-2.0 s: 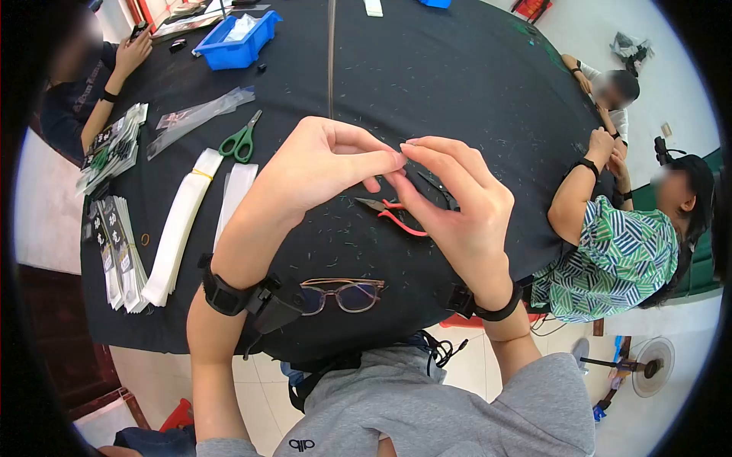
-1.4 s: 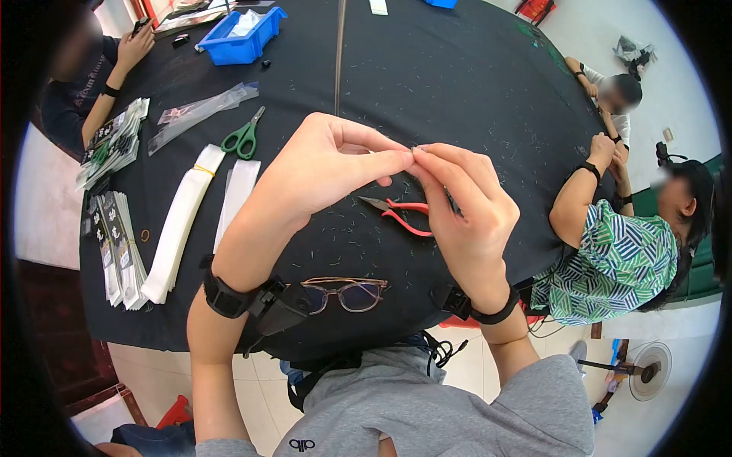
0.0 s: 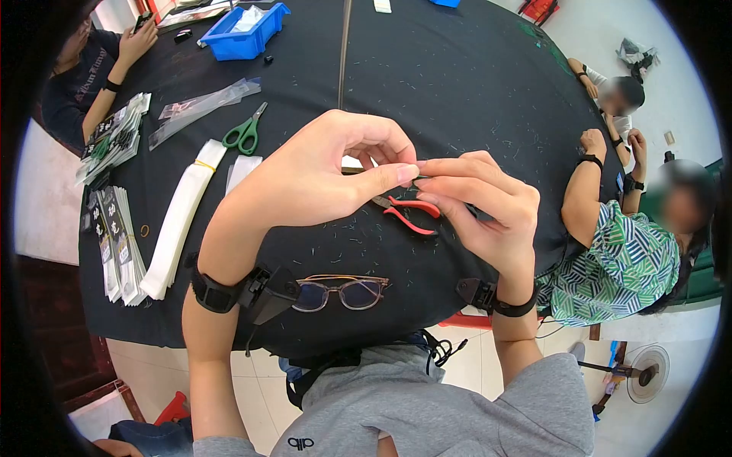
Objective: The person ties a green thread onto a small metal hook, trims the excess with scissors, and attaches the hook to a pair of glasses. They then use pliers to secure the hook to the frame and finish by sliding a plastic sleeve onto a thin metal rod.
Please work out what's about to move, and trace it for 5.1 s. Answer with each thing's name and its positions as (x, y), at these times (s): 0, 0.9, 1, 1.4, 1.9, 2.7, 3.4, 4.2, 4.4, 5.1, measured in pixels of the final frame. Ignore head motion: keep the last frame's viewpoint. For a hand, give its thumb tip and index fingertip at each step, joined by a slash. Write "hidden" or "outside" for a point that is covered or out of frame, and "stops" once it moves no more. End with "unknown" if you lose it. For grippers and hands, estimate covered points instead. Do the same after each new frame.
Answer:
small metal hooks with green thread: (416, 178) (483, 141) (460, 149) (403, 207) (435, 191) (450, 180) (458, 150) stops
left hand: (414, 177)/(404, 174) (363, 254)/(373, 254) (354, 318)/(384, 315) (415, 105)/(439, 66) (420, 189)/(416, 186) (437, 183)/(433, 189) (434, 159)/(441, 156) (431, 165)/(444, 155) (432, 168)/(445, 158) (431, 168)/(451, 154)
right hand: (430, 198)/(428, 184) (501, 149)/(498, 143) (479, 150)/(474, 148) (423, 217)/(420, 216) (454, 199)/(449, 192) (462, 187)/(462, 178) (460, 168)/(481, 140) (453, 184)/(469, 171) (461, 164)/(481, 151) (459, 162)/(474, 153)

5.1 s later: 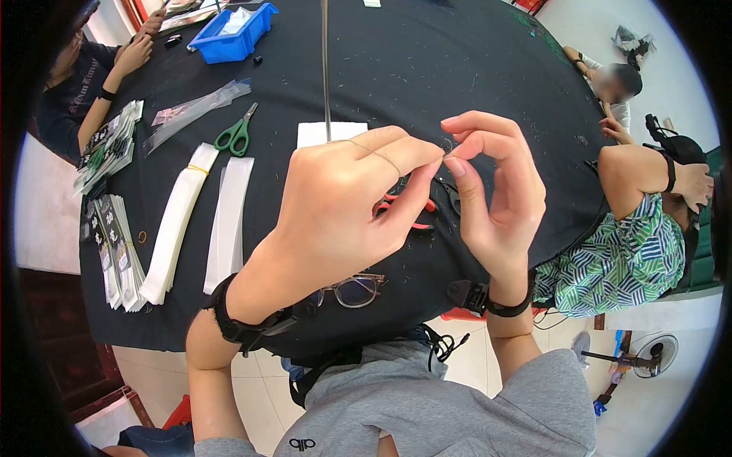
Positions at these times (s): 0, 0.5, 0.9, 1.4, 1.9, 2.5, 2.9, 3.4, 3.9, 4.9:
small metal hooks with green thread: (446, 154) (445, 149) (428, 140) (422, 142) (374, 145) (291, 159) (299, 164) (299, 169) (283, 159) (304, 172)
red-handled pliers: (412, 213) (412, 213) (412, 213) (412, 213) (387, 205) (300, 147) (314, 162) (320, 166) (339, 140) (322, 198)
black scissors: (451, 194) (451, 194) (451, 194) (454, 195) (429, 181) (429, 181) (429, 181) (429, 181) (439, 186) (450, 192)
left hand: (415, 169)/(435, 155) (417, 167)/(432, 153) (404, 148)/(413, 144) (402, 154)/(406, 149) (364, 154)/(369, 152) (282, 168)/(291, 165) (292, 176)/(298, 172) (294, 182)/(298, 174) (277, 167)/(281, 164) (295, 180)/(302, 181)
right hand: (446, 161)/(461, 153) (443, 156)/(462, 141) (525, 146)/(531, 143) (462, 204)/(467, 191) (412, 229)/(420, 214) (350, 193)/(366, 183) (351, 210)/(363, 200) (350, 208)/(363, 199) (363, 176)/(378, 178) (462, 202)/(467, 192)

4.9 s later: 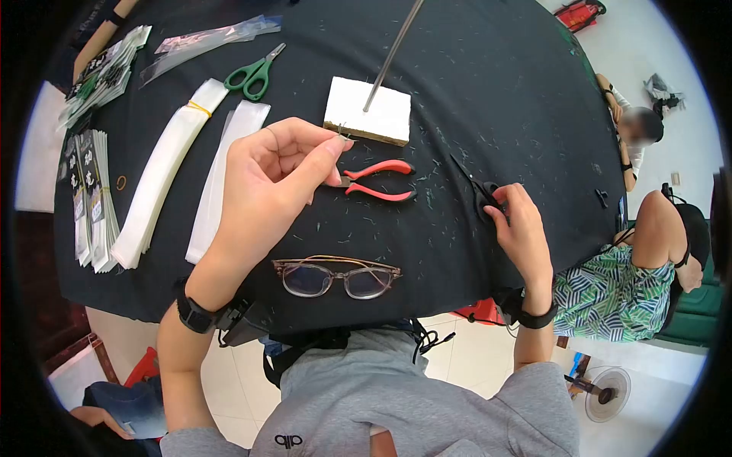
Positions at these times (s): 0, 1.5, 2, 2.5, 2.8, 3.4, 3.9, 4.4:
small metal hooks with green thread: (348, 138) (353, 147) (361, 166) (361, 165) (358, 161) (359, 152) (360, 161) (358, 154)
black scissors: (480, 192) (401, 157) (396, 166) (398, 170) (399, 173) (410, 161) (396, 165) (427, 165)
left hand: (335, 146)/(340, 148) (341, 163)/(344, 158) (347, 181)/(353, 172) (346, 184)/(355, 175) (346, 179)/(353, 173) (347, 167)/(351, 166) (348, 178)/(354, 170) (345, 170)/(351, 163)
right hand: (493, 206)/(501, 198) (384, 196)/(423, 154) (387, 200)/(417, 159) (395, 199)/(421, 166) (391, 197)/(424, 171) (384, 207)/(423, 156) (375, 209)/(414, 165) (398, 190)/(437, 173)

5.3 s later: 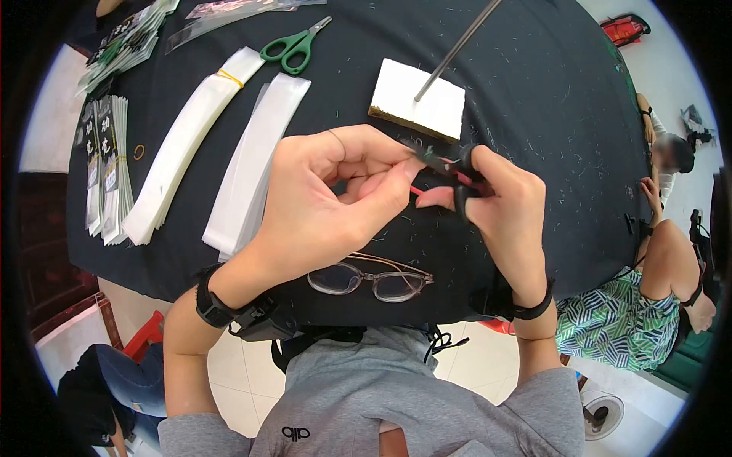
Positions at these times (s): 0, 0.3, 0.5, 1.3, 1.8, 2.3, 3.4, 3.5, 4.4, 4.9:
small metal hooks with green thread: (420, 155) (417, 149) (419, 150) (417, 150) (417, 155) (417, 149) (438, 185) (437, 185) (412, 140) (414, 143)
black scissors: (451, 171) (463, 162) (450, 165) (474, 166) (444, 162) (482, 160) (519, 232) (517, 236) (465, 164) (462, 163)
left hand: (403, 171)/(412, 163) (404, 166)/(409, 159) (403, 166)/(408, 159) (404, 167)/(409, 159) (405, 168)/(412, 156) (405, 164)/(411, 156) (424, 197)/(427, 191) (424, 195)/(427, 193) (399, 154)/(401, 148) (402, 156)/(405, 152)
right hand: (424, 205)/(470, 178) (425, 199)/(470, 163) (417, 208)/(464, 165) (438, 191)/(478, 169) (418, 206)/(463, 167) (436, 188)/(479, 166) (447, 199)/(472, 192) (448, 199)/(474, 195) (451, 174)/(497, 176) (470, 174)/(493, 169)

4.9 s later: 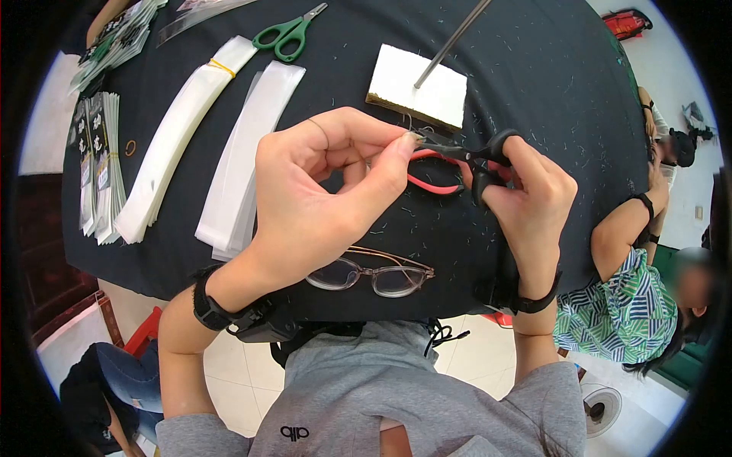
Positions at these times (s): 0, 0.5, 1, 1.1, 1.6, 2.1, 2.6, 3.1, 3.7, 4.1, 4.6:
small metal hooks with green thread: (415, 134) (417, 136) (423, 131) (424, 131) (431, 145) (428, 146) (427, 143) (430, 145) (430, 151) (427, 146) (437, 150)
black scissors: (467, 155) (470, 157) (482, 151) (494, 151) (461, 160) (457, 161) (474, 162) (468, 160) (461, 164) (462, 161) (470, 158)
left hand: (403, 148)/(406, 143) (404, 155)/(407, 146) (412, 147)/(413, 137) (412, 151)/(413, 140) (411, 169)/(419, 156) (410, 172)/(417, 156) (409, 167)/(416, 155) (411, 172)/(417, 160) (412, 172)/(419, 160) stops
right hand: (474, 166)/(500, 162) (485, 168)/(502, 162) (480, 160)/(506, 161) (456, 170)/(499, 156) (419, 199)/(475, 153) (418, 199)/(471, 158) (431, 186)/(478, 170) (423, 197)/(484, 152) (425, 192)/(477, 159) (429, 184)/(478, 157) (437, 181)/(485, 149)

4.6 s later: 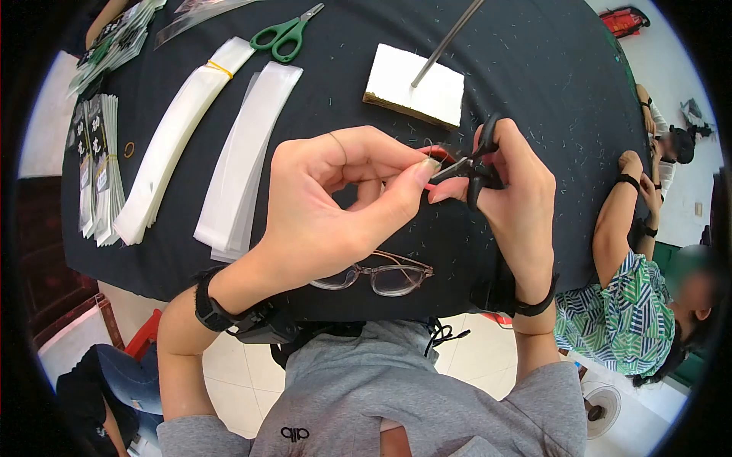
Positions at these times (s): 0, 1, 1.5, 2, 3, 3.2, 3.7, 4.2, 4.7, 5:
small metal hooks with green thread: (435, 157) (433, 169) (443, 187) (446, 197) (462, 256) (463, 253) (456, 261) (462, 261) (467, 250) (469, 248)
black scissors: (469, 163) (469, 169) (565, 168) (550, 178) (542, 183) stops
left hand: (413, 181)/(421, 164) (410, 187)/(422, 174) (421, 196)/(427, 198) (423, 206)/(430, 204) (442, 259)/(445, 254) (446, 257)/(451, 248) (441, 263)/(442, 259) (446, 266)/(446, 262) (445, 260)/(447, 251) (446, 257)/(448, 248)
right hand: (434, 186)/(484, 154) (446, 182)/(486, 177) (534, 169)/(563, 193) (539, 191)/(559, 195) (467, 260)/(478, 253) (471, 258)/(482, 254) (468, 260)/(473, 258) (463, 266)/(476, 250) (466, 255)/(482, 244) (475, 249)/(488, 243)

